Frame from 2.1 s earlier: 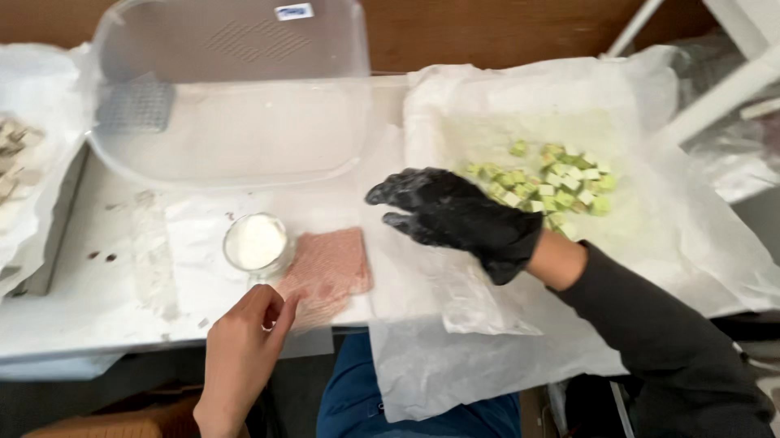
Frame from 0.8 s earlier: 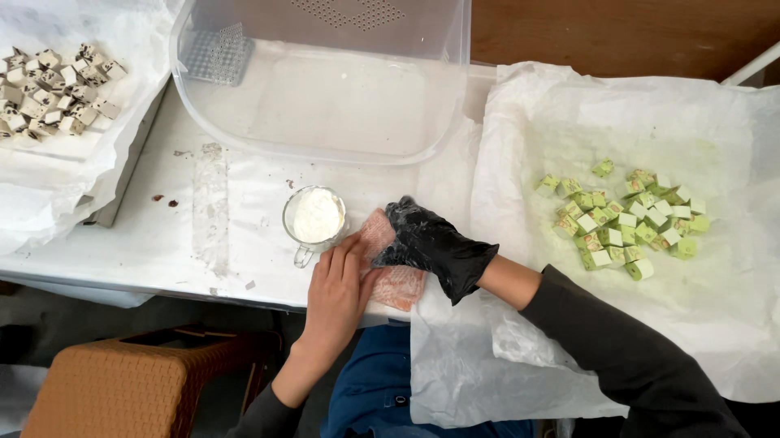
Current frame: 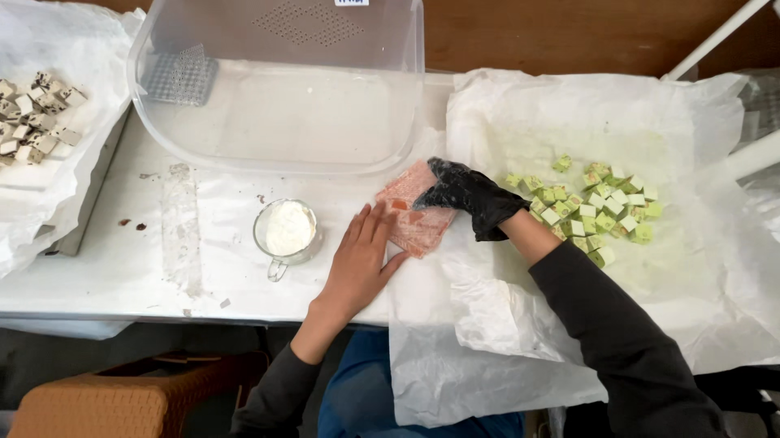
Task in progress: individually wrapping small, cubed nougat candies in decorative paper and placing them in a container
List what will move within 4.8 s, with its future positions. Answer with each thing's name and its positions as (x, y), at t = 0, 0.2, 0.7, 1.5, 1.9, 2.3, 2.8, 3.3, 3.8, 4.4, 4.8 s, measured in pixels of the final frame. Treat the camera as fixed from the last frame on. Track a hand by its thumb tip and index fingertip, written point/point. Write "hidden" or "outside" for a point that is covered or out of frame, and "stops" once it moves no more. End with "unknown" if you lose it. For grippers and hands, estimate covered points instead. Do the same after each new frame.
single translucent printed wrapper: (414, 211) (413, 213) (410, 215) (516, 193) (568, 240) (581, 245) (560, 239) stops
left hand: (409, 257)/(392, 217) (406, 254)/(395, 216) (401, 252)/(403, 217) (513, 210)/(511, 205) (542, 213)/(542, 234) (566, 234)/(561, 238) (553, 227)/(554, 224) (556, 225)/(560, 225) (555, 227)/(561, 224) (553, 227)/(560, 223) (551, 222)/(554, 221)
right hand: (411, 203)/(429, 163) (408, 199)/(423, 157) (412, 219)/(413, 173) (538, 239)/(526, 209) (608, 269)/(593, 243) (657, 265)/(628, 242) (629, 249)/(635, 232) (589, 247)/(607, 235) (603, 259)/(619, 240) (604, 271)/(606, 245) (609, 263)/(613, 237)

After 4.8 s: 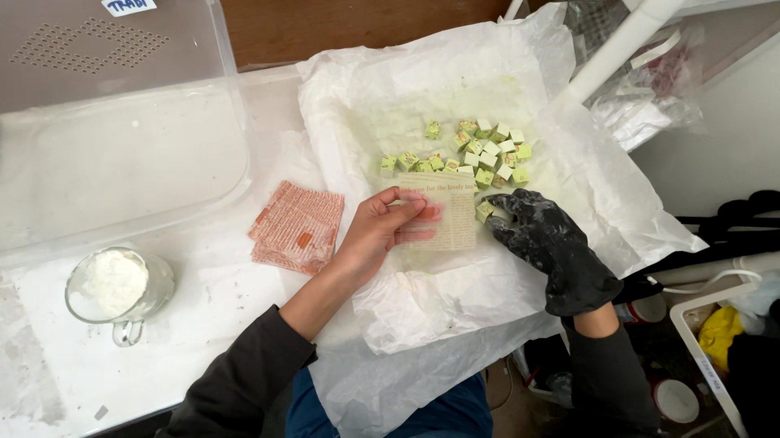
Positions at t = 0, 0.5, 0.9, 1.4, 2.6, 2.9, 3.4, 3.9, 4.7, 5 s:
single translucent printed wrapper: (438, 212) (438, 208) (433, 211) (428, 208) (440, 217) (440, 218) (440, 219) (439, 206) (418, 186) (432, 199)
green nougat cube: (433, 129) (433, 129) (433, 129) (445, 113) (455, 213) (455, 216) (455, 214) hidden hidden hidden
left hand: (421, 202)/(426, 198) (420, 201)/(422, 196) (421, 196)/(423, 189) (417, 195)/(424, 186) (433, 206)/(454, 208) (433, 206)/(453, 211) (429, 206)/(451, 209) (430, 205)/(454, 210) (398, 187)/(418, 184) (418, 201)/(436, 197)
right hand: (493, 218)/(492, 190) (487, 218)/(491, 186) (460, 134)/(458, 109) (435, 131)/(429, 115) (449, 225)/(459, 195) (448, 226)/(459, 194) (447, 230)/(459, 194) (458, 205)/(460, 185) (463, 170)/(455, 140) (477, 174)/(481, 141)

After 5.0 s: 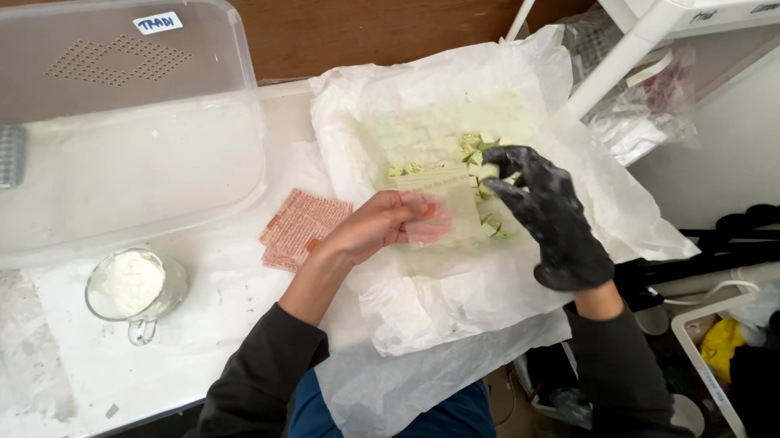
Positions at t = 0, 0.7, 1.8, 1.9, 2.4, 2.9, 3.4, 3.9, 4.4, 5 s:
single translucent printed wrapper: (439, 207) (448, 225) (449, 237) (448, 235) (444, 238) (446, 230) (448, 229) (448, 231) (453, 228) (456, 228)
left hand: (426, 208)/(442, 205) (438, 212)/(455, 220) (432, 199)/(453, 213) (431, 197)/(452, 212) (426, 196)/(450, 210) (427, 209)/(444, 209) (429, 210)/(450, 207) (425, 209)/(448, 204) (432, 207)/(455, 199) (439, 211)/(456, 196)
right hand: (481, 183)/(486, 152) (457, 216)/(455, 200) (454, 236)/(453, 200) (464, 216)/(455, 181) (450, 245)/(450, 209) (453, 237)/(455, 201) (456, 229)/(459, 195) (466, 224)/(460, 187) (474, 223)/(480, 160) (471, 213)/(463, 184)

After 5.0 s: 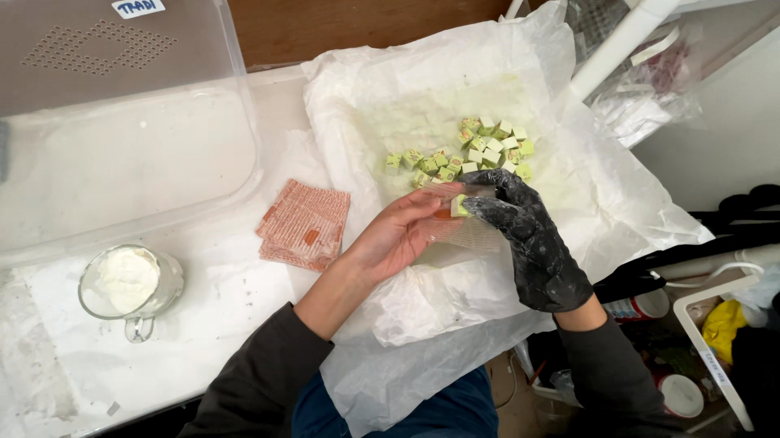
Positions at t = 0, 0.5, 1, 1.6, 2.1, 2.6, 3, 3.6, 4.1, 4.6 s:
single translucent printed wrapper: (456, 217) (452, 217) (447, 220) (446, 223) (443, 224) (442, 230) (444, 225) (449, 216) (452, 199) (457, 201)
green nougat cube: (459, 206) (457, 208) (454, 212) (450, 220) (451, 218) (451, 219) (454, 214) (455, 208) (457, 198) (462, 200)
left hand: (438, 199)/(455, 183) (431, 206)/(443, 180) (429, 206)/(444, 185) (426, 207)/(447, 190) (431, 206)/(448, 193) (437, 196)/(444, 195) (440, 203)/(447, 191) (429, 199)/(452, 191) (436, 200)/(451, 183) (438, 201)/(454, 182)
right hand: (472, 201)/(463, 171) (469, 208)/(461, 186) (464, 212)/(458, 197) (483, 217)/(470, 201) (486, 219)/(461, 206) (477, 215)/(455, 196) (473, 229)/(465, 192) (453, 237)/(480, 183) (454, 216)/(475, 194) (455, 211)/(476, 194)

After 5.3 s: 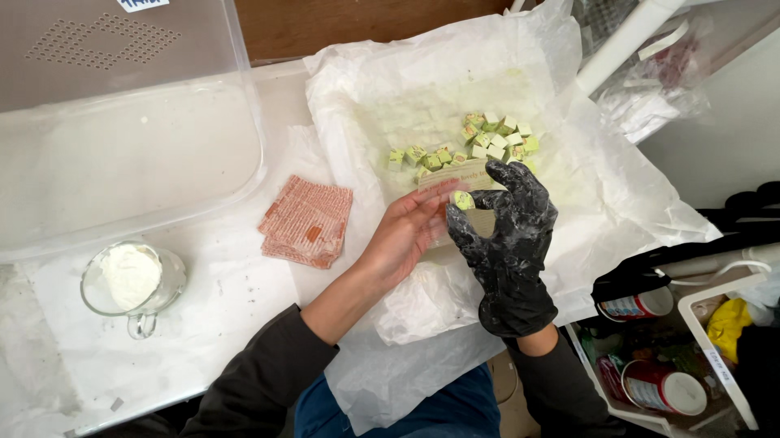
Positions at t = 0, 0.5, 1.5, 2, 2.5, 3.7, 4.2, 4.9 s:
single translucent printed wrapper: (457, 198) (456, 199) (459, 213) (456, 216) (454, 219) (457, 211) (454, 216) (460, 211)
green nougat cube: (462, 200) (459, 199) (463, 208) (460, 212) (460, 217) (455, 207) stops
left hand: (437, 198)/(454, 181) (434, 200)/(452, 184) (439, 208)/(456, 193) (437, 210)/(459, 191) (434, 208)/(456, 196) (450, 197)/(438, 180) stops
right hand: (447, 209)/(487, 171) (446, 212)/(488, 164) (486, 231)/(481, 184) (472, 210)/(465, 203) (484, 207)/(466, 208) (477, 214)/(490, 181) (481, 203)/(489, 183) (461, 213)/(488, 173)

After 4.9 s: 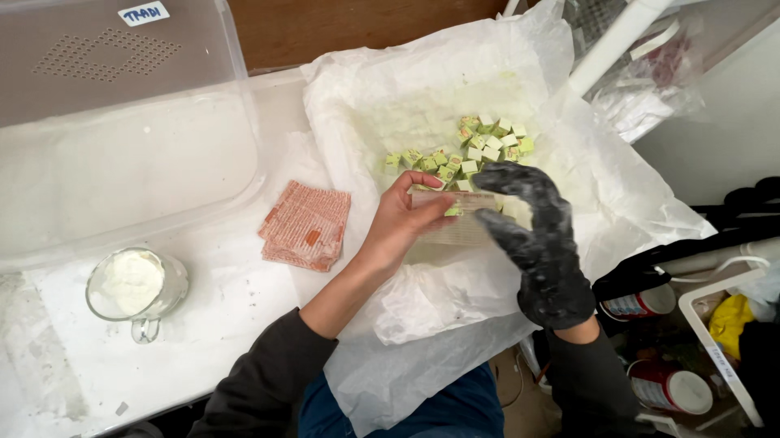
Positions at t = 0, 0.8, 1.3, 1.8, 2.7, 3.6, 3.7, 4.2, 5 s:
single translucent printed wrapper: (456, 212) (451, 222) (451, 221) (459, 220) (467, 199) (475, 194) (475, 194) (476, 197) (470, 200)
green nougat cube: (453, 209) (464, 212) (462, 215) (464, 213) (465, 192) (474, 202) (473, 203) (471, 205) hidden
left hand: (448, 200)/(438, 185) (428, 211)/(446, 180) (432, 207)/(455, 180) (455, 197)/(459, 198) (463, 182)/(464, 175) (470, 198)/(472, 187) (469, 201)/(470, 188) (468, 198)/(468, 187) (472, 206)/(475, 192)
right hand: (457, 214)/(482, 174) (451, 213)/(468, 177) (450, 213)/(468, 177) (464, 210)/(482, 175) (475, 219)/(494, 196) (486, 202)/(489, 188) (494, 195)/(498, 171) (477, 198)/(484, 158) (474, 220)/(482, 206)

